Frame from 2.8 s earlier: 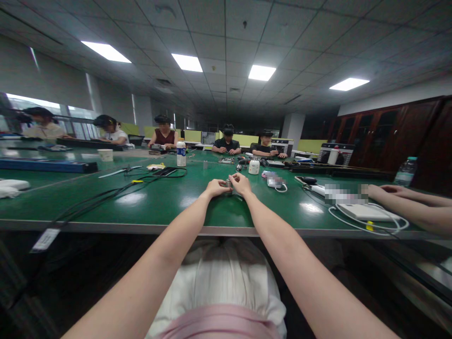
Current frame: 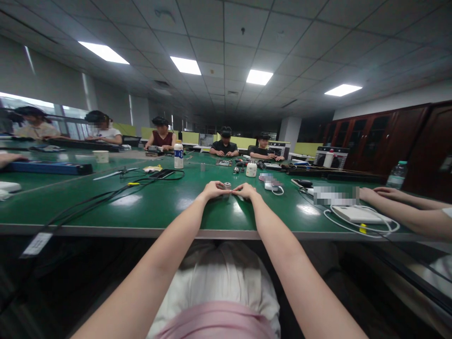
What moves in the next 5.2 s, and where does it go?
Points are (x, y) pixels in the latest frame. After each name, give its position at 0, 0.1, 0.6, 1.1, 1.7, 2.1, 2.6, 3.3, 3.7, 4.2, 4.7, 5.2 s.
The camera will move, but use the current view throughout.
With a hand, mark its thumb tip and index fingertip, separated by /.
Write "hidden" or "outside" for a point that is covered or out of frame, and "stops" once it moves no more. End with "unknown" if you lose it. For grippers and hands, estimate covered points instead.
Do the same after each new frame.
right hand: (232, 194)/(233, 193) (232, 190)/(233, 190) (227, 181)/(227, 182) (227, 183)/(227, 185) (227, 182)/(226, 183) (234, 192)/(234, 192) (228, 178)/(227, 179) (226, 182)/(227, 184) (227, 184)/(227, 184) (227, 183)/(226, 184) (232, 194)/(233, 193) (232, 182)/(232, 182)

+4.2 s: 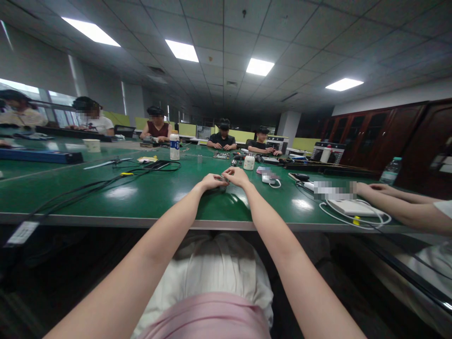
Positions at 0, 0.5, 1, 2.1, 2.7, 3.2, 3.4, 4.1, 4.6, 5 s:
right hand: (224, 175)/(223, 176) (229, 186)/(230, 185) (230, 174)/(229, 175) (222, 175)/(224, 177) (222, 175)/(224, 177) (222, 175)/(224, 178) (223, 176)/(224, 178) (220, 175)/(220, 179) (221, 171)/(222, 175) (222, 178)/(223, 182)

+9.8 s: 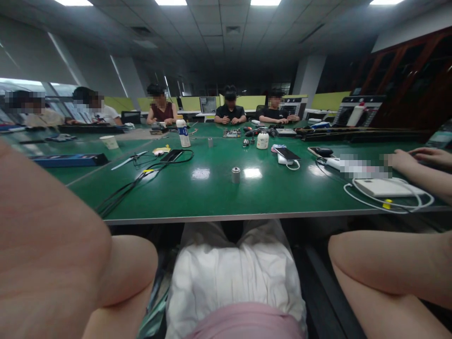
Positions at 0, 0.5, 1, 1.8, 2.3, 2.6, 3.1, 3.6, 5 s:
small silver cylindrical motor: (236, 175) (236, 175) (236, 175) (236, 173) (236, 174) (236, 174) (237, 174) (241, 173) (245, 173)

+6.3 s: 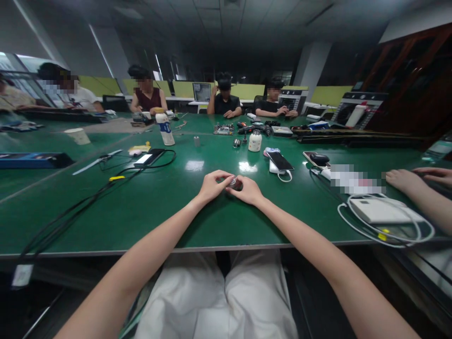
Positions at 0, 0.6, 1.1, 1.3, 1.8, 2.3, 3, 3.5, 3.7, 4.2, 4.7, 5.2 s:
left hand: (232, 175)/(234, 176) (225, 175)/(227, 174) (232, 180)/(235, 179) (232, 180)/(235, 174) (238, 189)/(237, 180) (235, 189)/(234, 181) stops
right hand: (225, 190)/(233, 188) (226, 191)/(234, 189) (227, 191)/(233, 189) (232, 186)/(232, 180) (231, 178)/(231, 178) (242, 183)/(242, 180) (230, 174)/(228, 174) (229, 179)/(228, 178) (234, 171)/(234, 180) (231, 177)/(233, 172) (243, 182)/(243, 179) (230, 177)/(230, 176)

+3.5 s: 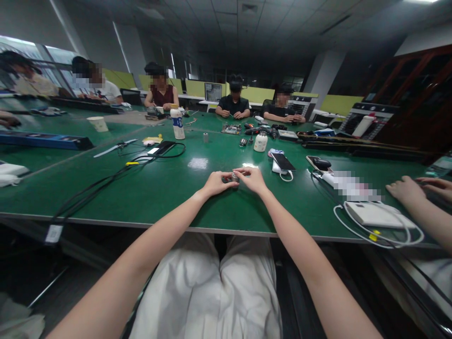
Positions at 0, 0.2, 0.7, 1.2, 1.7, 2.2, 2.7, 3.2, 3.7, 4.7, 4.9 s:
right hand: (234, 173)/(232, 172) (239, 165)/(238, 174) (236, 170)/(238, 166) (246, 178)/(246, 175) (235, 170)/(235, 170) (235, 170)/(237, 168) (243, 166)/(244, 161) (247, 169)/(246, 165) (239, 168)/(239, 165) (248, 179)/(246, 176) (244, 168)/(244, 164)

